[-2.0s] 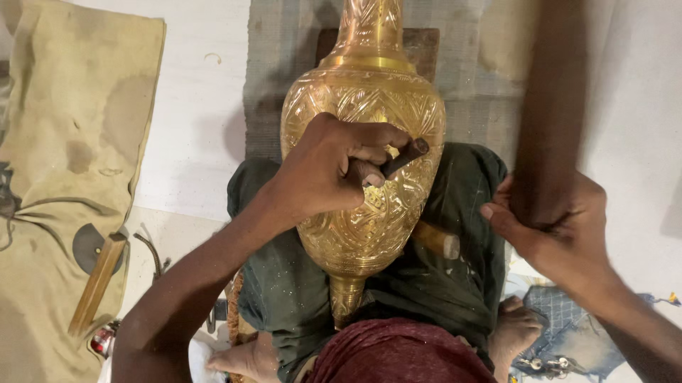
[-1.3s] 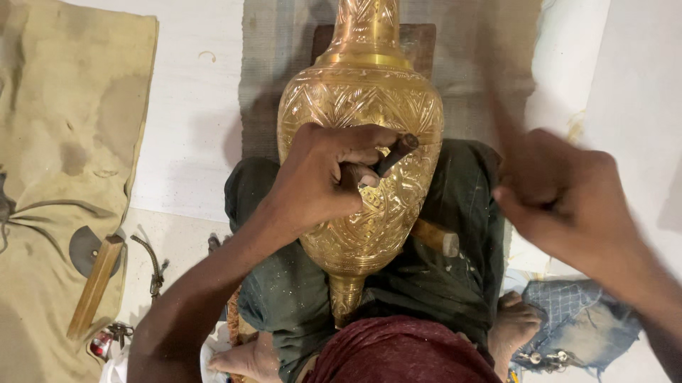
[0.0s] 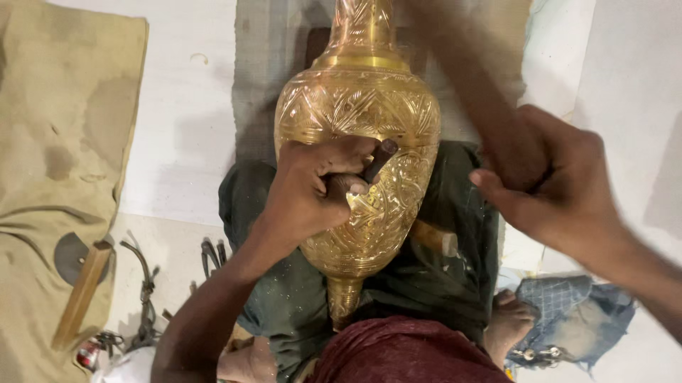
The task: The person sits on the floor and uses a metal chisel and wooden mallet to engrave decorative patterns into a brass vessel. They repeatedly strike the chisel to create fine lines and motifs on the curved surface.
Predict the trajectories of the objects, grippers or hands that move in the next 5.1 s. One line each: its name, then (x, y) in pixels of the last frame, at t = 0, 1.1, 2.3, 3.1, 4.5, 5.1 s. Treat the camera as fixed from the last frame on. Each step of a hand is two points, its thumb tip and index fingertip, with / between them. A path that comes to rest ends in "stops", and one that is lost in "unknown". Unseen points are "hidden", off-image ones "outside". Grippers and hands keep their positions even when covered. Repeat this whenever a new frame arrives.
metal chisel: (377, 162) (368, 171) (378, 173) (380, 186) (362, 152) (380, 165)
wooden mallet stick: (477, 90) (392, 127) (418, 131) (402, 116) (520, 123) (574, 73)
left hand: (345, 202)/(362, 171) (346, 197)/(361, 158) (363, 202)/(372, 153) (370, 216)/(365, 171) (361, 165)/(367, 143) (361, 178)/(373, 154)
right hand: (479, 181)/(498, 169) (535, 216)/(521, 189) (545, 203)/(534, 174) (540, 189)/(522, 155) (491, 90)/(474, 93) (552, 225)/(557, 195)

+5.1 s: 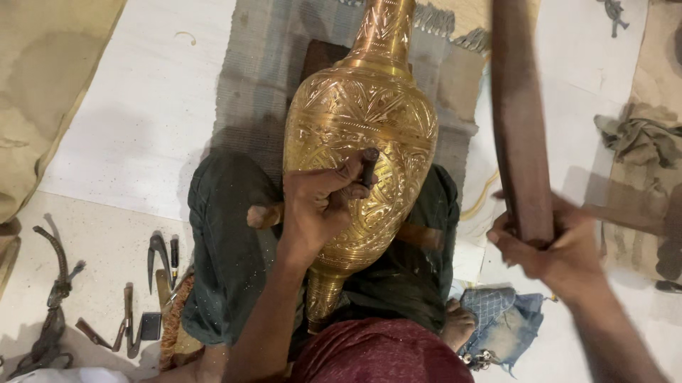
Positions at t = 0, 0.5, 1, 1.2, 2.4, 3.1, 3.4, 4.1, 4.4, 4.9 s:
metal chisel: (368, 170) (366, 173) (364, 178) (361, 184) (355, 198) (347, 205) (339, 206) (329, 220) hidden hidden
wooden mallet stick: (520, 119) (396, 139) (384, 142) (376, 150) (364, 165) (357, 175) (326, 163) (325, 180) (254, 167) (241, 181)
left hand: (346, 181)/(365, 159) (349, 183)/(363, 162) (348, 187)/(362, 168) (345, 201)/(360, 175) (346, 214)/(357, 194) (337, 210)/(355, 201) (333, 214)/(343, 195) (327, 222)/(320, 200) (322, 222)/(316, 198) (320, 237)/(323, 210)
right hand: (498, 237)/(502, 213) (495, 202)/(492, 177) (511, 207)/(500, 184) (498, 211)/(495, 181) (488, 219)/(486, 189) (473, 210)/(464, 179) (480, 222)/(475, 190) (435, 226)/(413, 153) (424, 221)/(405, 166) (413, 224)/(390, 167)

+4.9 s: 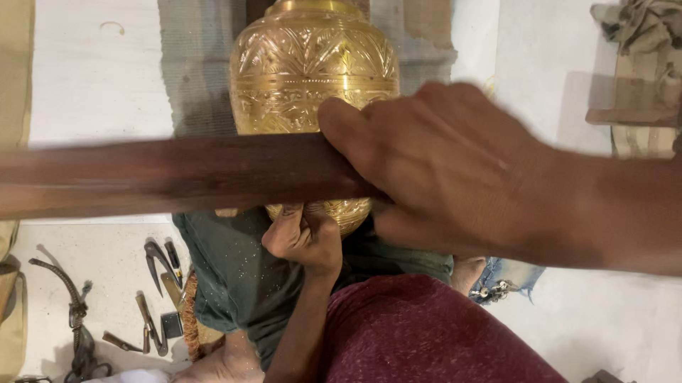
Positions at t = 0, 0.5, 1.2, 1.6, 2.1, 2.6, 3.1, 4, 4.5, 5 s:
metal chisel: hidden hidden hidden hidden hidden hidden (276, 222) (325, 157) (340, 138) (338, 138)
wooden mallet stick: (192, 174) (192, 189) (219, 199) (275, 193) (281, 199) (218, 222) (285, 179) (405, 103) (434, 37) (378, 53)
left hand: (310, 209)/(305, 182) (300, 207)/(307, 192) (306, 208)/(304, 193) (305, 202)/(306, 192) (304, 204)/(310, 218) (345, 218)/(323, 205) (285, 188)/(283, 188) (320, 166)/(311, 140) (332, 157)/(325, 125) (334, 158)/(326, 129)
right hand: (388, 178)/(352, 122) (396, 197)/(352, 139) (360, 199)/(312, 128) (406, 202)/(388, 162) (387, 206)/(352, 168) (410, 194)/(380, 164) (443, 197)/(414, 170) (457, 206)/(455, 177) (493, 150)/(505, 113) (479, 120)/(484, 94)

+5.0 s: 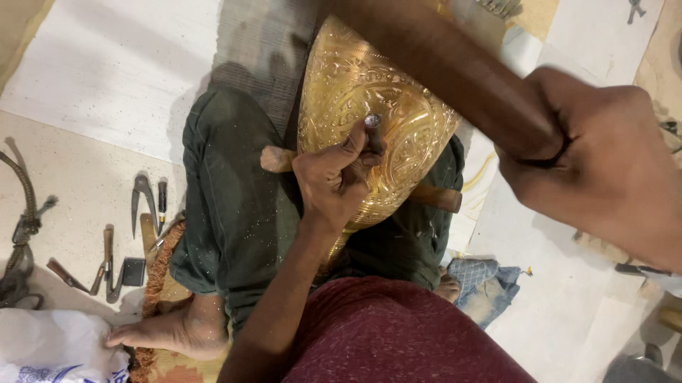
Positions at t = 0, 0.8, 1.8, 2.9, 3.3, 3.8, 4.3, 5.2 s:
metal chisel: (374, 134) (370, 148) (364, 159) (337, 176) (325, 175) hidden hidden hidden
wooden mallet stick: (448, 69) (359, 110) (374, 124) (292, 121) (332, 139) (311, 150) (249, 136) (294, 156)
left hand: (361, 152)/(368, 122) (361, 152)/(371, 136) (359, 169)/(359, 136) (335, 184)/(339, 157) (325, 184)/(326, 152) (319, 180)/(323, 163) (315, 189)/(317, 166) (308, 196)/(319, 183)
right hand: (517, 157)/(528, 136) (488, 159)/(495, 128) (501, 163)/(503, 129) (451, 180)/(450, 149) (450, 172)/(446, 145) (444, 166)/(422, 138) (424, 178)/(398, 146) (418, 184)/(407, 145)

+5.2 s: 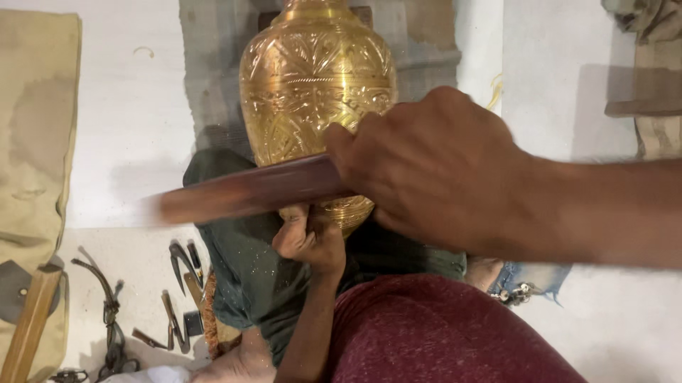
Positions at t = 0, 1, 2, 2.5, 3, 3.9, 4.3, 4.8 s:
metal chisel: hidden hidden (199, 209) (205, 172) (212, 128) (369, 106) (379, 112) (377, 110)
wooden mallet stick: (256, 191) (281, 199) (477, 113) hidden hidden (433, 162) (487, 115) (508, 57)
left hand: (315, 214)/(318, 199) (317, 211)/(320, 212) (211, 203)/(220, 211) (211, 208)/(213, 203) (223, 139)/(209, 114) (332, 118)/(376, 85) (335, 109)/(385, 88) (339, 114)/(381, 89)
right hand: (383, 174)/(359, 142) (401, 184)/(376, 162) (442, 156)/(458, 158) unknown

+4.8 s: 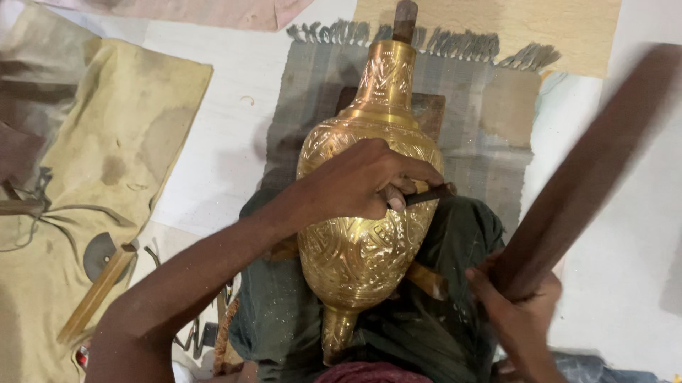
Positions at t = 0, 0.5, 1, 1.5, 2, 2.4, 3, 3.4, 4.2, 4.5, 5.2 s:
metal chisel: (425, 196) (422, 194) (416, 191) (411, 187) (407, 186) (404, 186) (399, 183) (392, 183) (388, 183) (388, 184) (382, 183)
wooden mallet stick: (586, 176) (605, 170) (527, 186) (459, 183) (471, 198) (582, 131) (451, 177) (505, 116) (498, 99) (521, 100) (425, 110)
left hand: (387, 189)/(434, 177) (381, 200)/(431, 175) (379, 197)/(422, 170) (373, 200)/(416, 167) (368, 198)/(410, 169) (366, 197)/(405, 169) (366, 201)/(400, 168) (358, 205)/(391, 167) (357, 212)/(385, 164) (355, 213)/(383, 165) (362, 206)/(380, 186)
right hand: (480, 279)/(492, 264) (490, 272)/(501, 257) (477, 260)/(489, 249) (478, 256)/(490, 243) (483, 254)/(495, 243) (483, 244)/(496, 234) (484, 244)/(497, 231) (490, 237)/(496, 222) (487, 221)/(491, 199) (486, 217)/(493, 200) (485, 217)/(490, 193)

